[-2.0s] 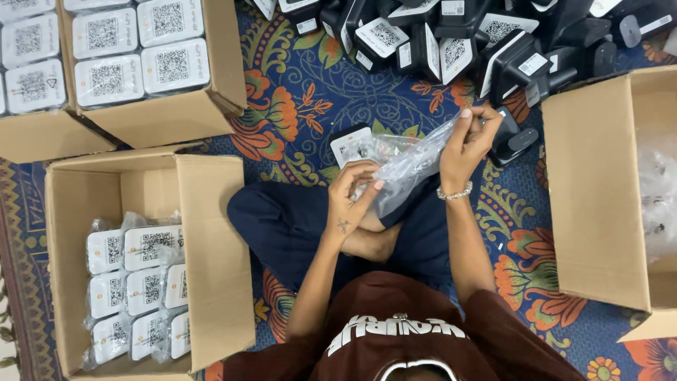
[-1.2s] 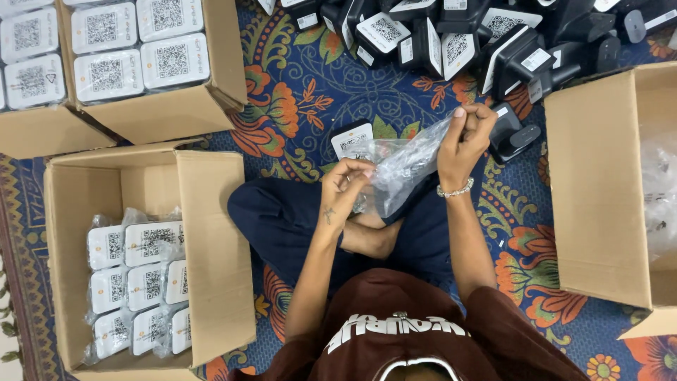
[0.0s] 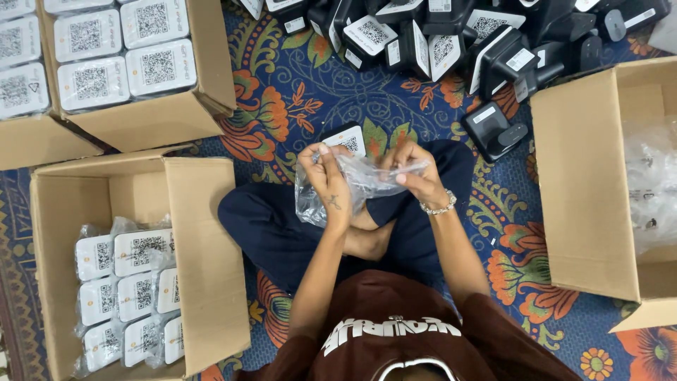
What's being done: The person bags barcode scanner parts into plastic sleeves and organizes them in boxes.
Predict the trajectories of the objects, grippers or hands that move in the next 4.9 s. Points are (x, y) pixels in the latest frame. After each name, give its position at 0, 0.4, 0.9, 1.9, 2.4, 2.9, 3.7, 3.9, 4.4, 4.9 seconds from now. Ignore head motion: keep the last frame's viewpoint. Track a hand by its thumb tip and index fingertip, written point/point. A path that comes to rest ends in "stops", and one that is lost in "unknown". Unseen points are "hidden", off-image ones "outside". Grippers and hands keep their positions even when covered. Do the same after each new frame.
clear plastic sleeve: (354, 185) (356, 192) (355, 195) (357, 173) (326, 180) (327, 176) (421, 147) (424, 148) (428, 162) (418, 161)
left hand: (323, 147)/(324, 145) (290, 156)/(293, 157) (318, 171)/(312, 171) (357, 132)/(358, 134) (302, 119)/(312, 119) (292, 119)/(301, 113) (367, 117)/(360, 120) (368, 114)/(371, 111) (366, 160)/(371, 172) (358, 156)/(355, 158)
right hand: (398, 178)/(402, 167) (398, 150)/(401, 147) (380, 153)/(376, 156) (384, 117)/(380, 101) (378, 187)/(379, 162) (364, 200)/(374, 175) (503, 129)/(499, 132) (488, 157)/(469, 162) (464, 181)/(455, 180) (473, 172)/(467, 174)

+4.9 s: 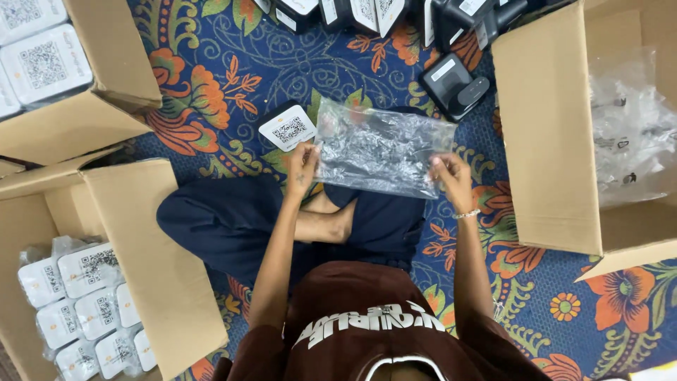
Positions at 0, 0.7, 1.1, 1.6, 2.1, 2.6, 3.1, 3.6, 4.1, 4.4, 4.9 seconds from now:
clear plastic sleeve: (381, 150) (331, 148) (260, 153) (196, 189) (195, 172) (203, 188) (176, 142) (186, 133) (204, 150) (219, 153) (247, 142)
black scanner with white QR face: (287, 127) (287, 127) (287, 127) (287, 127) (287, 127) (287, 127) (287, 127) (308, 135) (324, 138) (306, 123) (314, 136)
left hand: (318, 150)/(316, 153) (258, 163)/(259, 151) (176, 203)/(155, 185) (285, 162)/(244, 132) (255, 110)/(233, 82) (266, 119)/(261, 106) (250, 110)/(232, 93) (260, 132)/(236, 93) (282, 144)/(249, 99) (280, 155)/(266, 109) (299, 168)/(290, 117)
right hand: (436, 159)/(431, 161) (399, 104)/(394, 106) (301, 88)/(295, 83) (262, 123)/(258, 120) (266, 109)/(253, 108) (277, 128)/(265, 111) (266, 124)/(248, 95) (312, 129)/(312, 109) (342, 103)/(328, 107) (327, 105)/(314, 118) (351, 112)/(345, 115)

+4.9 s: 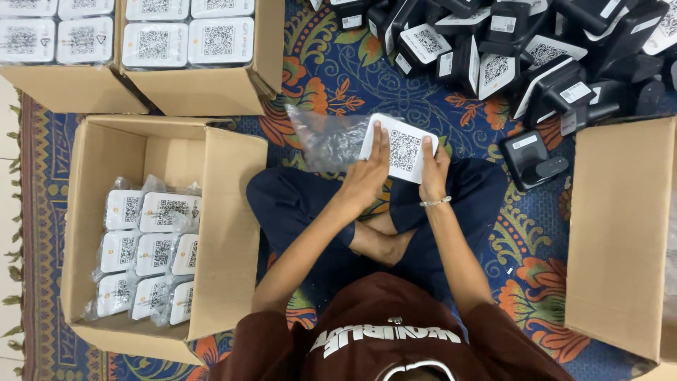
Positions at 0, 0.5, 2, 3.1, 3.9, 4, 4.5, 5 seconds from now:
clear plastic sleeve: (333, 140) (357, 156) (376, 134) (381, 157) (368, 151) (370, 150) (362, 165) (162, 165)
black scanner with white QR face: (399, 148) (373, 164) (373, 132) (381, 157) (368, 151) (370, 150) (361, 166) (156, 169)
left hand: (370, 175)/(378, 127) (407, 197)/(426, 159) (344, 154)/(342, 150) (360, 156)/(372, 127) (381, 162)/(379, 142) (375, 158)/(369, 134) (362, 170)/(360, 157) (193, 185)/(171, 162)
right hand: (427, 139)/(419, 140) (409, 179)/(411, 166) (412, 142)/(415, 132) (404, 155)/(390, 137) (374, 160)/(366, 146) (377, 164)/(369, 146) (364, 171)/(369, 152) (198, 180)/(182, 146)

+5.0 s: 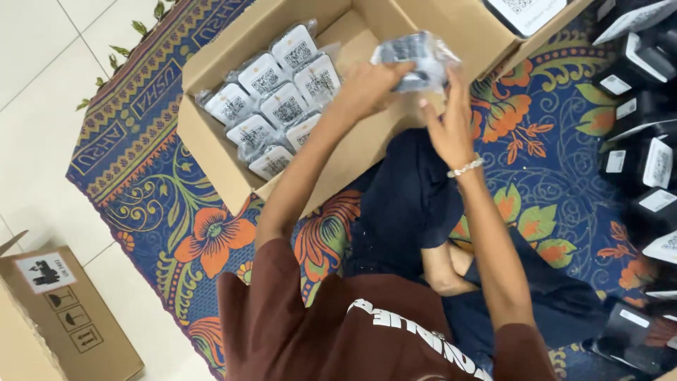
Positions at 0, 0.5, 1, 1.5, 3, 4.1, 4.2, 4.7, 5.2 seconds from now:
clear plastic sleeve: (413, 61) (341, 103) (340, 105) stops
black scanner with white QR face: (410, 61) (341, 103) (338, 107) stops
black scanner with white QR face: (628, 330) (628, 330) (628, 330) (628, 330) (628, 330) (628, 330) (628, 330) (594, 303) (631, 275)
left hand: (402, 98)/(411, 65) (341, 114)/(344, 97) (339, 117)/(340, 100) (326, 115)/(317, 94) (333, 103)/(320, 94) (572, 271)/(588, 261) (597, 302)/(610, 288) (577, 316)/(600, 304) (587, 268)/(611, 253)
right hand: (424, 102)/(449, 66) (390, 140)/(394, 128) (388, 137)/(392, 129) (389, 136)/(392, 129) (389, 137)/(391, 133) (556, 273)/(584, 289) (552, 270)/(587, 293) (561, 275)/(582, 283) (624, 308)/(616, 276)

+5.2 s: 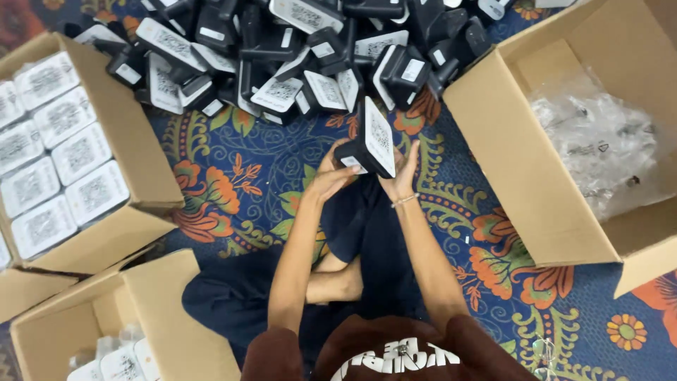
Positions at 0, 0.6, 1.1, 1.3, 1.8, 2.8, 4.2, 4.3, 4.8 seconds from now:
black scanner with white QR face: (368, 143) (293, 198) (289, 204) stops
clear plastic sleeve: hidden hidden hidden hidden (598, 189) (445, 154) (323, 221) (339, 220) (354, 225)
left hand: (358, 170)/(353, 141) (297, 203)/(286, 192) (293, 222)/(279, 215) (321, 204)/(323, 192) (408, 225)/(426, 218) (390, 191)/(386, 174) (347, 208)/(333, 201) (353, 212)/(340, 207) (329, 224)/(327, 214)
right hand: (411, 141)/(382, 136) (303, 188)/(304, 173) (341, 177)/(342, 156) (435, 152)/(440, 138) (595, 212)/(613, 208) (487, 154)/(516, 127) (382, 193)/(381, 192) (391, 182)/(390, 181) (396, 172)/(393, 170)

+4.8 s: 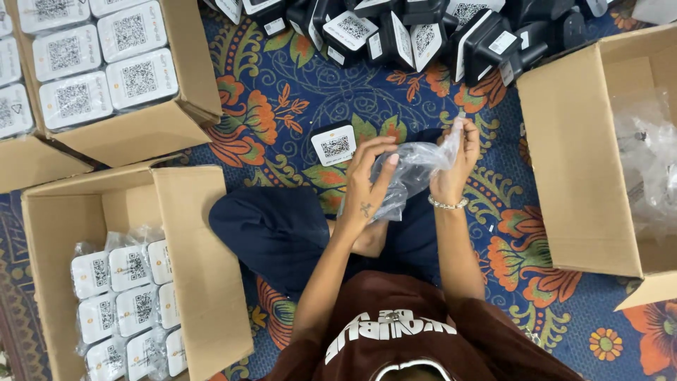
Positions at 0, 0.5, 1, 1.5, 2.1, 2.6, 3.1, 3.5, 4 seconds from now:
clear plastic sleeve: (410, 169) (420, 163) (427, 159) (425, 166) (422, 170) (421, 167) (413, 168) (398, 168) (381, 175)
left hand: (394, 158)/(394, 148) (412, 168)/(403, 152) (360, 159)/(355, 159) (402, 187)/(393, 174) (387, 179)/(378, 174) (382, 180)/(374, 178) (369, 176)/(362, 178) (350, 179)/(343, 183) (331, 161)/(321, 152)
right hand: (461, 125)/(458, 123) (454, 122)/(450, 122) (484, 120)/(480, 119) (475, 121)/(475, 118) (474, 121)/(475, 118) (475, 120)/(474, 119) (469, 122)/(467, 122) (442, 121)/(440, 122) (423, 125)/(420, 123)

